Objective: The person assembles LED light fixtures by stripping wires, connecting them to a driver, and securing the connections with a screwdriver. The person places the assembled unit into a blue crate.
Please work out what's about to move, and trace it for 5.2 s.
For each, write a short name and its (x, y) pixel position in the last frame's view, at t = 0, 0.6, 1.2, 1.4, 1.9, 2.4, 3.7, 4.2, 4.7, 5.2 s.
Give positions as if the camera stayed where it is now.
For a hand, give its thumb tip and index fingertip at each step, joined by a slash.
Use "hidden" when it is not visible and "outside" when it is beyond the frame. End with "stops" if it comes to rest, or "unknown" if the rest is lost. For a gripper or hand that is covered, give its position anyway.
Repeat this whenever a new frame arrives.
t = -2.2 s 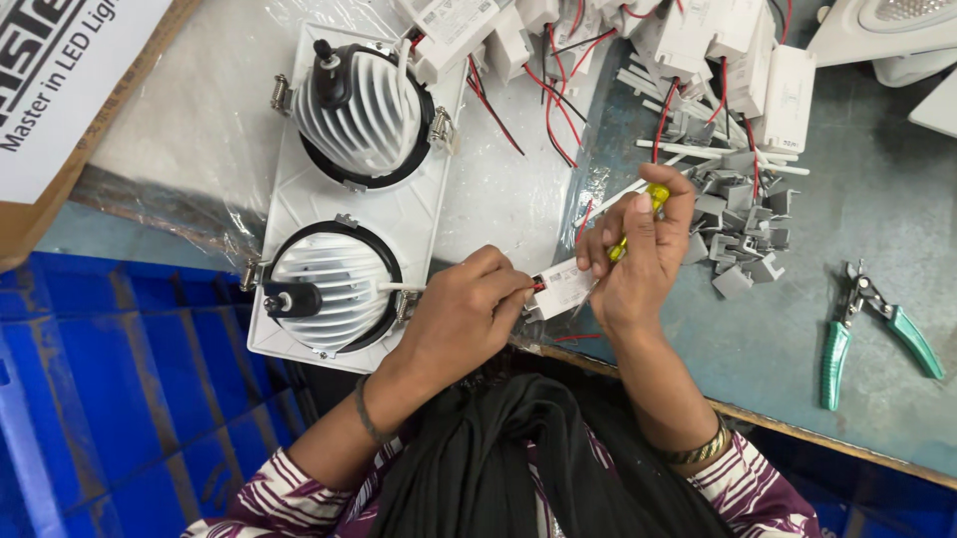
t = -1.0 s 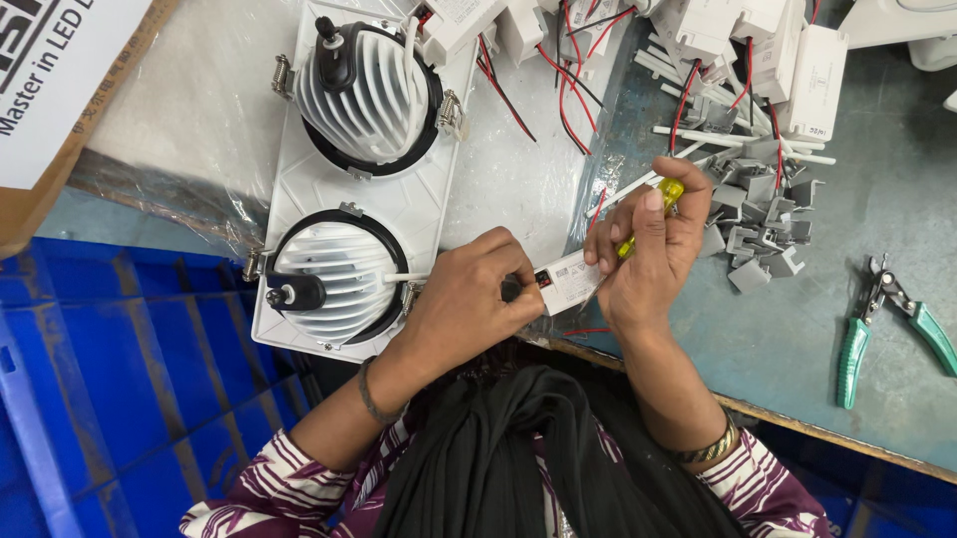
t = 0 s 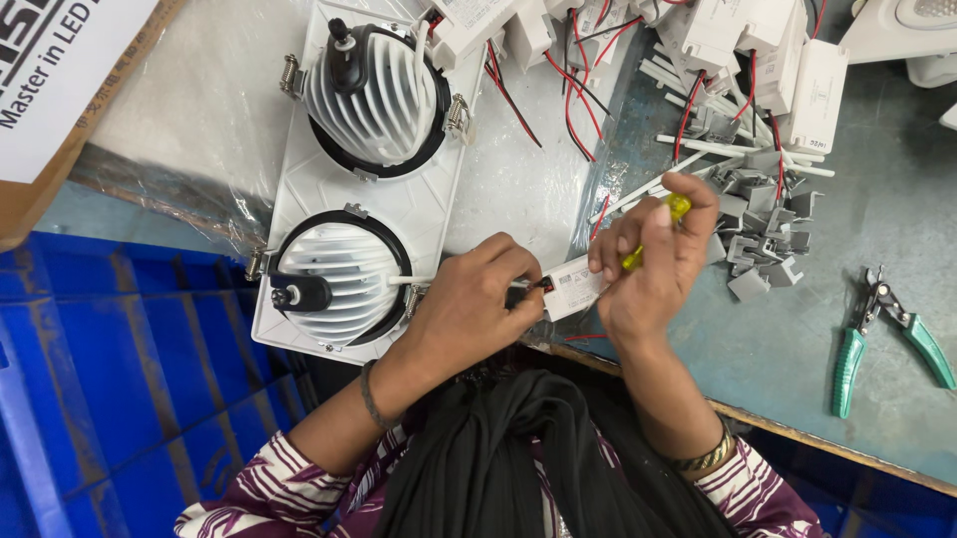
yellow-handled screwdriver: (652, 235) (722, 243) (696, 340) (711, 357) (632, 309) (623, 311) (713, 302) (731, 323) (755, 334) (755, 334)
white rectangular LED driver: (576, 287) (587, 281) (587, 281) (588, 281) (587, 277) (587, 276) (594, 287) stops
left hand: (536, 294)/(530, 282) (530, 297)/(515, 293) (532, 285)/(518, 287) (532, 285)/(519, 283) (531, 282)/(518, 283) (531, 280)/(516, 284) (545, 290)/(533, 287) (542, 295)/(523, 290) (568, 332)/(546, 269) (554, 319)/(552, 261)
right hand: (661, 214)/(667, 190) (754, 250)/(809, 217) (682, 340)/(740, 336) (684, 336)/(754, 338) (630, 302)/(685, 290) (625, 303)/(667, 297) (690, 305)/(770, 284) (741, 331)/(739, 297) (749, 271)/(757, 248) (696, 247)/(704, 222)

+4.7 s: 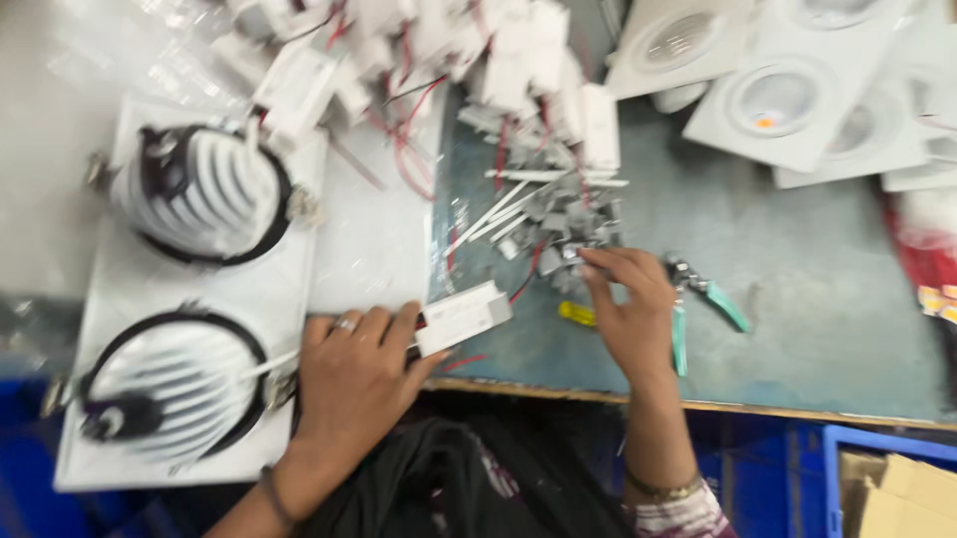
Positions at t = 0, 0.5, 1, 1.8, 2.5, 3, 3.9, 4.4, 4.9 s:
white rectangular LED driver: (462, 317) (464, 314) (469, 307) (461, 304) (469, 301) (472, 306) (441, 311) (420, 333) (464, 297)
small grey plastic terminal cover: hidden (546, 248) (513, 257) (464, 291) (439, 302) (426, 310) (424, 309) hidden hidden
left hand: (445, 360)/(413, 304) (431, 351)/(418, 296) (445, 348)/(419, 294) (407, 314)/(396, 326) (400, 313)/(397, 317) (407, 312)/(404, 317) (398, 338)/(399, 329) (402, 378)/(379, 336) unknown
right hand: (584, 273)/(585, 252) (539, 260)/(540, 238) (517, 270)/(505, 245) (470, 304)/(458, 291) (446, 320)/(445, 305) (446, 315)/(428, 297) (443, 329)/(424, 295) (421, 365)/(400, 317) (376, 345)/(357, 313)

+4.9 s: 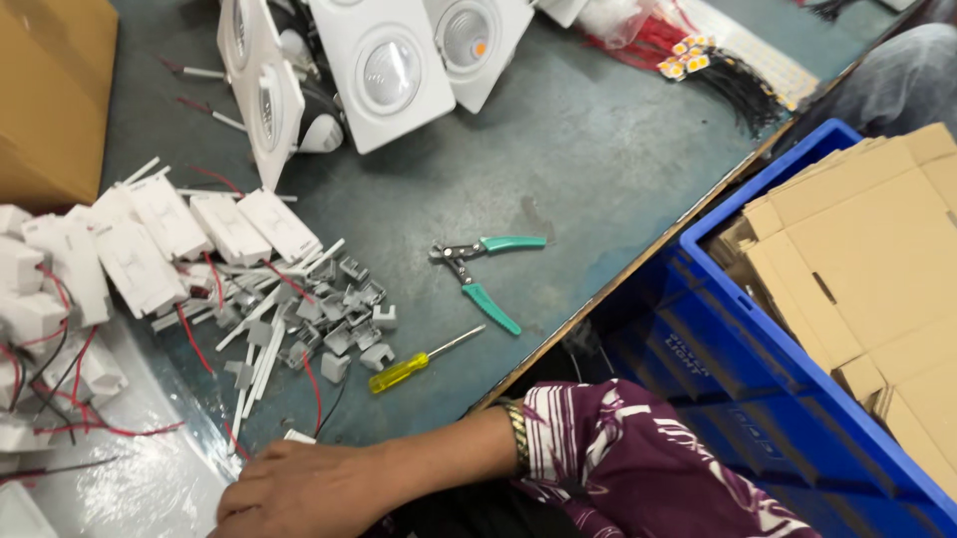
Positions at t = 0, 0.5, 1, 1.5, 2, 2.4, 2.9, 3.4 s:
white rectangular LED driver: (296, 442) (262, 522) (270, 486) stops
right hand: outside outside outside outside (391, 435)/(362, 445) (432, 385)/(410, 339) (447, 366)/(442, 329) (424, 378)/(403, 340)

